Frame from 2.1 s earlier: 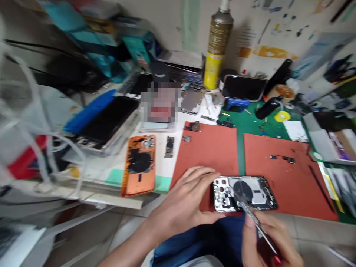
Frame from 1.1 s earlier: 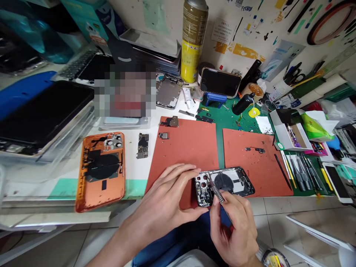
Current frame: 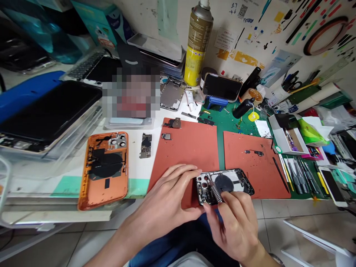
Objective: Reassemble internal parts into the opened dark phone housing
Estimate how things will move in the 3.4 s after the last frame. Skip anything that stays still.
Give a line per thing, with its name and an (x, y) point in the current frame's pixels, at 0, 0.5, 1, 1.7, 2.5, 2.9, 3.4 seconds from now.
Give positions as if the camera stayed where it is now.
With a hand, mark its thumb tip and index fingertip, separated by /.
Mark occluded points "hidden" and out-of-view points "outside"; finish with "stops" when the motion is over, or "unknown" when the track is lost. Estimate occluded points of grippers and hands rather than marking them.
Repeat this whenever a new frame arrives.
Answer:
opened dark phone housing: (225, 186) (226, 187) (224, 187) (227, 188) (233, 186) stops
silver screwdriver with red cap: (216, 194) (216, 194) (225, 199) (252, 194) (277, 200) (277, 201) (279, 203)
left hand: (201, 202)/(203, 175) (201, 203)/(202, 174) (204, 206)/(203, 174) (225, 186)/(231, 186) (259, 142)/(255, 145) (259, 143)/(255, 145) (261, 141)/(259, 144)
right hand: (214, 204)/(213, 207) (214, 201)/(214, 206) (224, 201)/(224, 208) (254, 192)/(256, 191) (287, 195)/(278, 202) (288, 197)/(278, 203) (288, 199)/(279, 203)

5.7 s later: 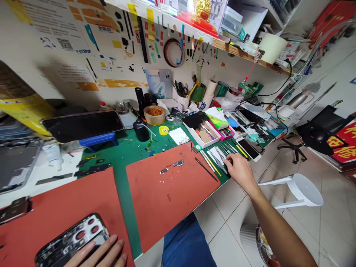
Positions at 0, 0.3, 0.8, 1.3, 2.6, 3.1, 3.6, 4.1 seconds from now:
dark gray screwdriver: hidden hidden hidden (173, 204) (82, 246) outside outside outside

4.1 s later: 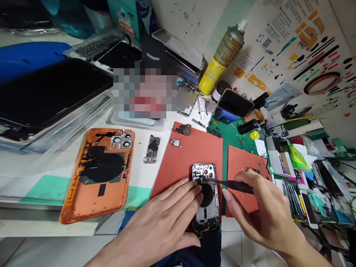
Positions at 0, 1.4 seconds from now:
opened dark phone housing: (206, 199) (214, 204)
dark gray screwdriver: (236, 186) (252, 198)
left hand: (207, 239)/(203, 194) (219, 198)/(222, 195)
right hand: (234, 190)/(232, 186) (260, 193)/(259, 189)

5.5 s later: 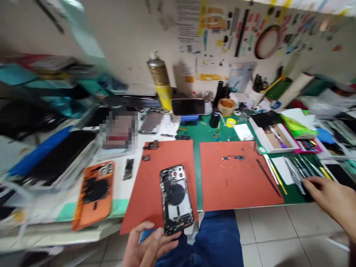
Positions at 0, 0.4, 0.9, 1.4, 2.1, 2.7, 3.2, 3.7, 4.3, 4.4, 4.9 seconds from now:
opened dark phone housing: hidden (173, 201) (169, 214) (170, 236) (161, 252) (160, 249) (159, 247) (161, 247) (160, 245) stops
metal tweezers: hidden hidden (252, 204) (202, 248) (211, 226) (204, 229) (203, 225) (202, 229) (204, 205) stops

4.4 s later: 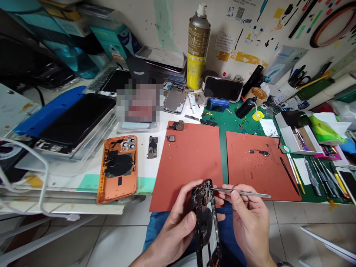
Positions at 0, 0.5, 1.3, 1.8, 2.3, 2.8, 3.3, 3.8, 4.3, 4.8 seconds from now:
opened dark phone housing: (206, 225) (206, 224) (202, 226) (201, 228) (192, 225) (192, 225) (192, 225) (193, 225) (193, 225) (197, 223)
metal tweezers: (242, 193) (246, 194) (253, 209) (251, 209) (252, 212) (254, 225) (254, 223) (253, 226) (251, 226) (249, 225)
left hand: (191, 211)/(201, 182) (190, 208)/(199, 181) (180, 194)/(191, 174) (185, 196)/(194, 174) (181, 190)/(190, 172) (183, 189)/(191, 170) (181, 189)/(193, 172) (182, 190)/(191, 172) (184, 192)/(193, 172) (184, 194)/(192, 174)
right hand: (235, 191)/(233, 189) (238, 193)/(237, 190) (236, 207)/(235, 207) (235, 209)/(233, 212) (235, 211)/(234, 215) (237, 221)/(233, 222) (237, 218)/(232, 217) (234, 220)/(232, 217) (233, 218)/(229, 216) (226, 221)/(224, 216)

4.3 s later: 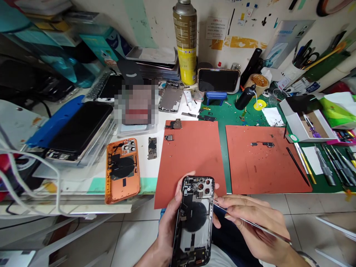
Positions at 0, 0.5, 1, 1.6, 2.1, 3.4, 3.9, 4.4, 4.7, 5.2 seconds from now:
metal tweezers: (251, 222) (251, 221) (244, 217) (249, 220) (249, 221) (246, 224) (246, 220) (255, 227) (250, 229) (248, 226)
right hand: (234, 214)/(227, 213) (227, 216)/(224, 213) (226, 214)/(224, 211) (225, 212)/(221, 212) (224, 214)/(220, 213) (222, 216)/(218, 215) (224, 216)/(218, 216) (230, 219)/(226, 220) (225, 219)/(221, 217) (224, 216)/(221, 215)

